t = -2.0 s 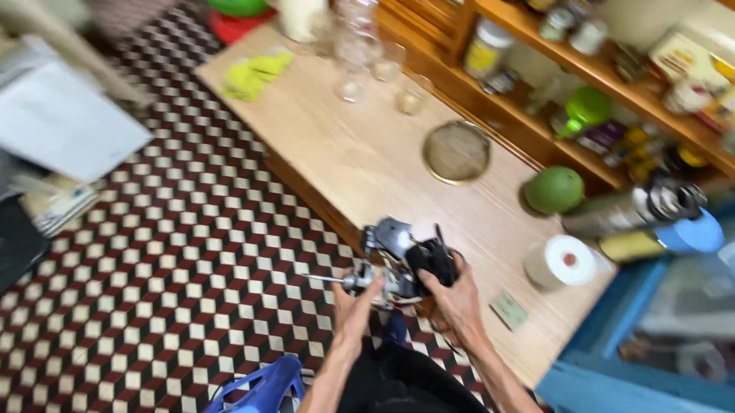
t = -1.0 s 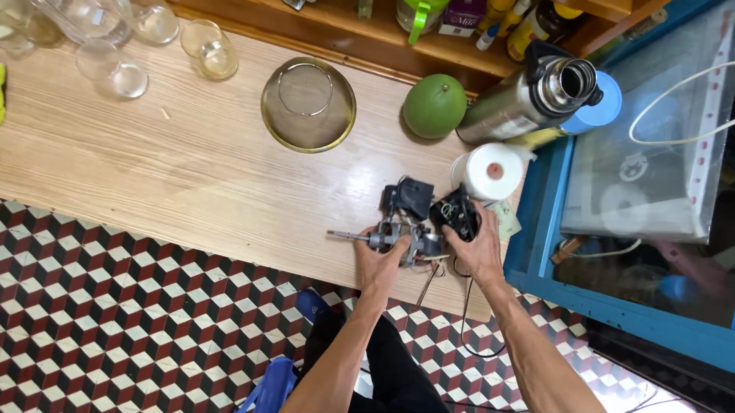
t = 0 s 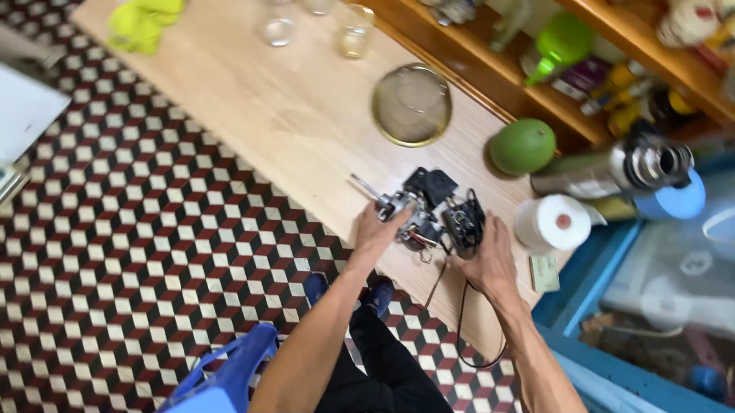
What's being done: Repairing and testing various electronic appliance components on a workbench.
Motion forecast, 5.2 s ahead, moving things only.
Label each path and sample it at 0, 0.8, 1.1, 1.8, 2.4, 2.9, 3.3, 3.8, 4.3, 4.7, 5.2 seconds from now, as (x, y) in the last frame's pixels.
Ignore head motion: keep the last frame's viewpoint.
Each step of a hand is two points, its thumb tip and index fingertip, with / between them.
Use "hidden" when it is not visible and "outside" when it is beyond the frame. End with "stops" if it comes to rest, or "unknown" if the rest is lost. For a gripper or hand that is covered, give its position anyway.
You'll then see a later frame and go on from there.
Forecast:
left hand: (408, 213)/(376, 203) outside outside outside outside outside outside outside outside outside outside
right hand: (448, 261)/(492, 211) outside outside outside outside outside outside outside outside outside outside

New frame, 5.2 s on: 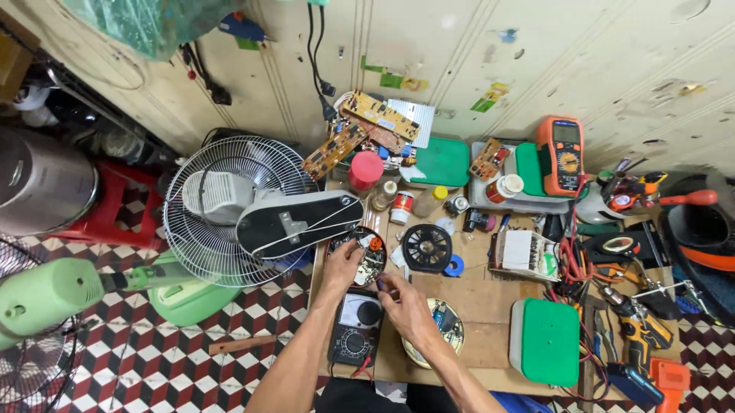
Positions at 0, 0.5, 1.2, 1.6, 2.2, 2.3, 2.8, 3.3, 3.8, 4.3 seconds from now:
small brown circuit board with red capacitor: (489, 158) (489, 158) (489, 148) (500, 141) (498, 255) (489, 278) (472, 323) (460, 350) (460, 362) (461, 365)
left hand: (360, 249)/(353, 240) (450, 241)/(449, 240) (489, 161)/(468, 153) (495, 150)/(484, 148) (477, 252)/(471, 248) (474, 268)/(468, 261) (462, 346)/(444, 313) (453, 371)/(444, 340) (431, 357)/(436, 345) (432, 357)/(437, 347)
right hand: (382, 292)/(385, 280) (471, 297)/(470, 288) (509, 306)/(507, 296) (507, 303)/(504, 295) (549, 237)/(520, 231) (519, 273)/(505, 267) (504, 336)/(489, 327) (483, 362)/(466, 354) (486, 388)/(467, 380) (485, 390)/(464, 380)

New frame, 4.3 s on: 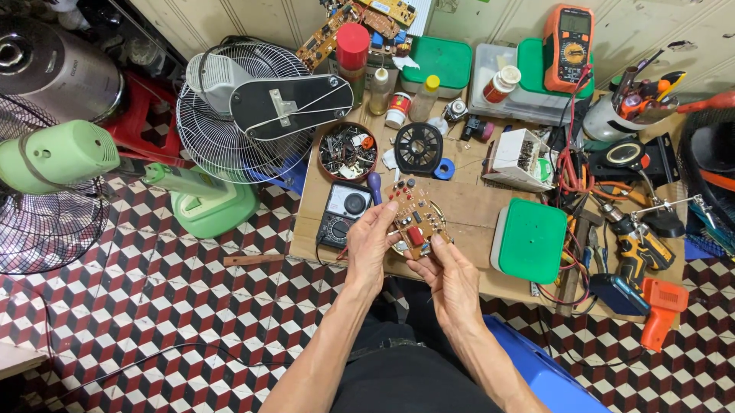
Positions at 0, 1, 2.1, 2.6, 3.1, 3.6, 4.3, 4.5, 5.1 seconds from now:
small brown circuit board with red capacitor: (418, 217) (428, 214) (454, 215) (476, 221) stops
orange digital multimeter: (568, 48) (568, 48) (568, 48) (568, 48) (589, 43) (619, 123) (587, 164) (609, 157) (684, 158)
small white-capped bottle with red label: (501, 84) (501, 84) (501, 84) (501, 84) (514, 88) (461, 62) (457, 54) stops
plastic container with green lid: (551, 68) (551, 68) (551, 68) (551, 68) (551, 68) (551, 68) (568, 67) (582, 67) (514, 103)
left hand: (390, 204)/(400, 205) (404, 204)/(411, 202) (449, 204)/(453, 204) (472, 213)/(466, 205) (538, 96)/(529, 60) (492, 50)/(475, 36) (539, 76)/(518, 86) (553, 77)/(533, 83) (479, 117)/(459, 122)
right hand: (438, 239)/(423, 237) (445, 242)/(429, 240) (488, 264)/(472, 263) (595, 84)/(633, 70) (574, 68)/(629, 37) (608, 145)/(646, 124) (575, 185)/(607, 173) (591, 182)/(625, 171) (644, 176)/(688, 181)

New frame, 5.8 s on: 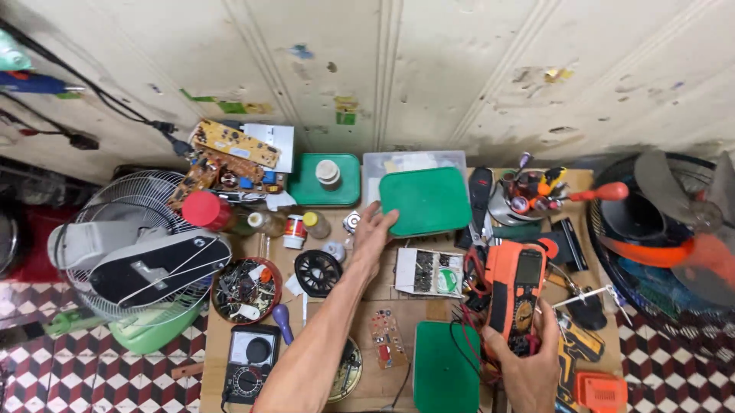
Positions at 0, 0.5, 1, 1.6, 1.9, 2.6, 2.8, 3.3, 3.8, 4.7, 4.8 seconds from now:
orange digital multimeter: (516, 296) (390, 232) (330, 165) (318, 184) stops
small white-capped bottle with red label: (328, 173) (298, 166) (253, 154) (300, 179) (353, 157) (340, 163) stops
plastic container with green lid: (425, 201) (427, 187) (427, 187) (427, 187) (427, 187) (434, 191) (425, 186) (408, 193) (304, 236) (399, 207) (409, 188)
clear hinged parts box: (413, 176) (413, 176) (413, 176) (413, 176) (413, 176) (413, 176) (413, 176) (413, 176) (417, 187) (586, 240) (592, 271)
left hand: (395, 214)/(377, 203) (332, 167)/(314, 135) (260, 161)/(233, 131) (307, 187)/(287, 160) (360, 163)/(349, 141) (388, 193)/(380, 178) (403, 210)/(385, 199) (382, 202)/(370, 203) (275, 260)/(286, 256) (372, 215)/(355, 217) (386, 194)/(370, 200)
right hand: (487, 330)/(541, 302) (374, 262)/(406, 227) (313, 194)/(344, 158) (358, 206)/(381, 180) (411, 285)/(426, 265) (460, 197)/(464, 202) (451, 196)/(447, 201) (452, 208)/(445, 204) (433, 201)/(430, 210) (608, 281)/(607, 269) (616, 315)/(624, 290)

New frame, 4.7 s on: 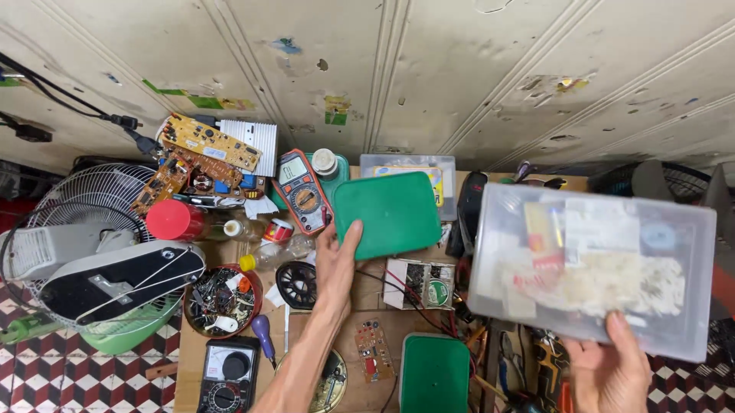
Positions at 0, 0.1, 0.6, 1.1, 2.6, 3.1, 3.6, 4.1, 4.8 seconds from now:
plastic container with green lid: (387, 215) (399, 191) (407, 195) stops
clear hinged parts box: (591, 271) (594, 305) outside outside (441, 386) (441, 389) (429, 369) (444, 387) (444, 387)
white printed paper packet: hidden hidden hidden hidden hidden outside (448, 381) (444, 393) (452, 377)
left hand: (357, 226)/(339, 222) (373, 199)/(356, 201) (385, 230)/(373, 211) outside/(370, 397) outside/(370, 398) (383, 380)/(385, 357) (398, 351)/(385, 335) outside (478, 407)/(483, 390)
right hand: (610, 316)/(607, 297) (616, 352)/(624, 319) outside outside outside outside/(520, 392) outside/(481, 395) outside outside

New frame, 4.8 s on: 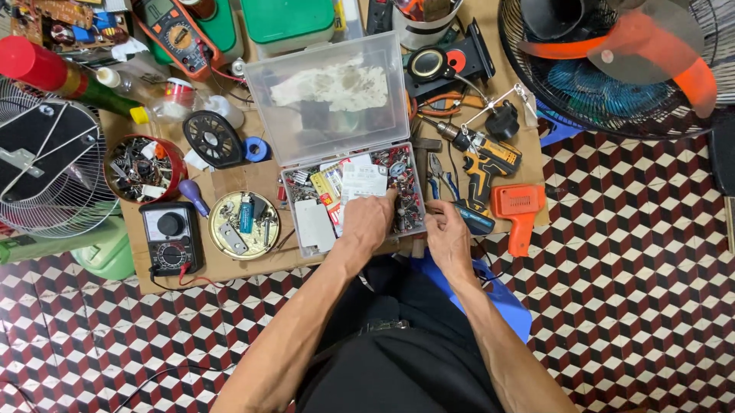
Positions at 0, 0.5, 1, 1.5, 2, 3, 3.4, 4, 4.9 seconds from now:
tiny electronic component: hidden hidden hidden hidden (412, 198) (408, 201) (384, 205) (314, 214) hidden
left hand: (387, 204)/(392, 189) (394, 220)/(398, 202) (406, 224)/(407, 204) (415, 196)/(412, 193) (418, 200)/(413, 193) (402, 202)/(406, 207) (377, 209)/(384, 208) (233, 234)/(251, 244) (267, 172)/(262, 167)
right hand: (428, 216)/(432, 203) (427, 217)/(428, 209) (426, 214)/(429, 207) (427, 212)/(428, 207) (427, 210)/(428, 205) (418, 206)/(416, 194) (389, 212)/(384, 200) (320, 211)/(322, 209) (333, 252)/(336, 247)

